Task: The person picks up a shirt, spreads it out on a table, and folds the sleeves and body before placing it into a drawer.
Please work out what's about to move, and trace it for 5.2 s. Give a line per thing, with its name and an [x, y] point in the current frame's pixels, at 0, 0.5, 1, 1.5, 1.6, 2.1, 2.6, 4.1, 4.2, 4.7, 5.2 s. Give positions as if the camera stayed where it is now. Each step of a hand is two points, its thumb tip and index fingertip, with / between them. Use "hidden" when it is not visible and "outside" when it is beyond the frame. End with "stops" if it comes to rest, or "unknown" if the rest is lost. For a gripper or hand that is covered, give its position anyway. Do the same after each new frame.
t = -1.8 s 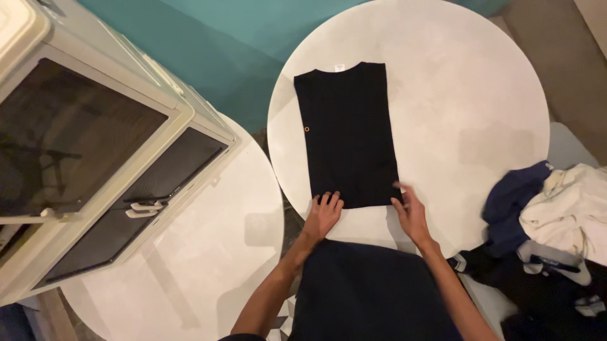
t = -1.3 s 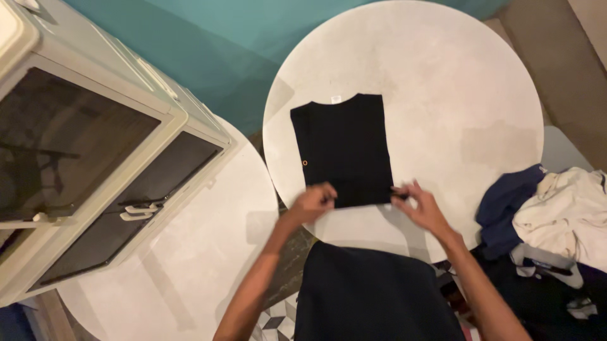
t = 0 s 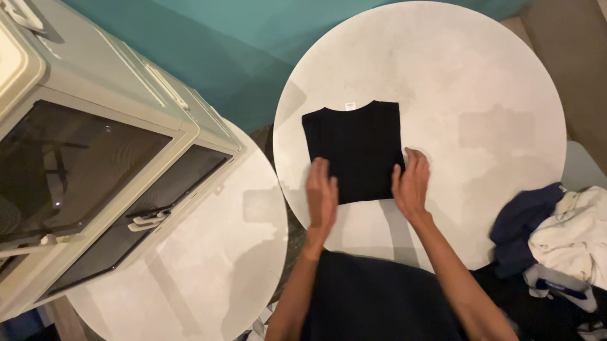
left hand: [333, 178]/[321, 161] [367, 191]/[363, 166] [351, 181]/[340, 158] [357, 201]/[341, 165] [352, 211]/[345, 170] [321, 197]/[307, 187] [320, 203]/[310, 198] [325, 158]/[323, 150] [325, 155]/[322, 149] [316, 138]/[319, 140] [316, 142]/[317, 148]
right hand: [398, 166]/[408, 148] [370, 180]/[376, 157] [373, 178]/[372, 158] [373, 208]/[374, 164] [384, 204]/[374, 167] [407, 186]/[413, 181] [404, 185]/[407, 185] [386, 124]/[394, 116] [390, 128]/[401, 122] [395, 129]/[398, 131] [395, 126]/[399, 129]

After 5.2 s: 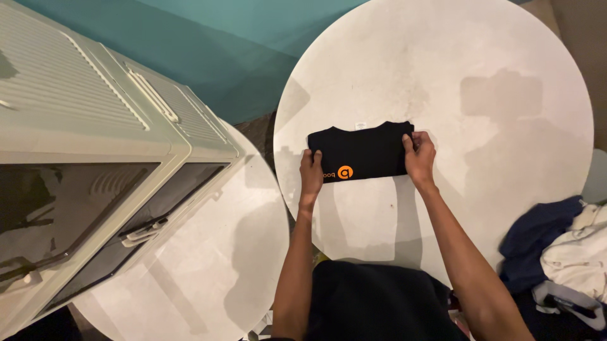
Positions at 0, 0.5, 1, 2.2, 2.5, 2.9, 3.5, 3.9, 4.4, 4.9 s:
black T-shirt with orange logo: [361, 153] [363, 151] [363, 151] [370, 178] [369, 182] [356, 192] [349, 193] [349, 189] stops
left hand: [318, 150]/[319, 156] [344, 143]/[329, 123] [344, 144]/[332, 121] [337, 209]/[341, 198] [361, 210]/[357, 207] [338, 184]/[325, 163] [304, 198]/[299, 198] [298, 184]/[294, 179] [334, 188]/[315, 165] [308, 192]/[293, 184]
right hand: [406, 135]/[410, 137] [381, 137]/[390, 113] [375, 138]/[383, 114] [399, 219]/[403, 192] [394, 174]/[397, 157] [375, 229]/[372, 225] [391, 178]/[400, 173] [403, 178]/[406, 177] [359, 189]/[373, 164] [384, 183]/[404, 173]

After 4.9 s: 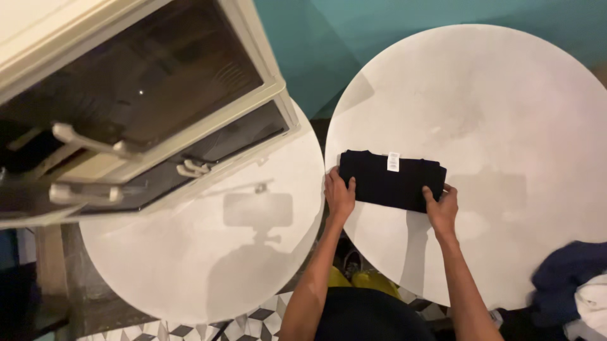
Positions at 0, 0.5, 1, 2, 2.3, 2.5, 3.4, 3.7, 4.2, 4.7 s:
black T-shirt with orange logo: [392, 182] [354, 212] [281, 221] [205, 283] [205, 283] [205, 283] [205, 283] [205, 283] [246, 240] [100, 275]
smoky translucent cabinet door with white handle: [43, 197] [43, 197] [43, 197] outside [24, 222] outside outside stops
left hand: [352, 179]/[338, 169] [316, 223]/[303, 217] [245, 242]/[237, 239] [123, 214]/[81, 198] [81, 320]/outside outside outside [153, 298]/[134, 293] [233, 246]/[231, 248] [104, 278]/[99, 280]
right hand: [428, 188]/[447, 183] [384, 207]/[393, 198] [309, 209]/[312, 197] [195, 142]/[171, 128] [139, 248]/[119, 248] [84, 292]/[39, 292] [48, 338]/outside [259, 213]/[259, 198] [287, 214]/[296, 210] [203, 222]/[208, 197]

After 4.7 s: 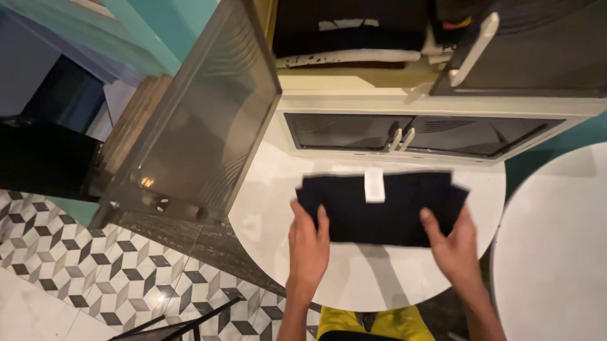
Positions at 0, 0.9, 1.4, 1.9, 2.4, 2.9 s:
black T-shirt with orange logo: [379, 208] outside outside outside stops
left hand: [323, 205]/[304, 202] outside outside outside outside outside

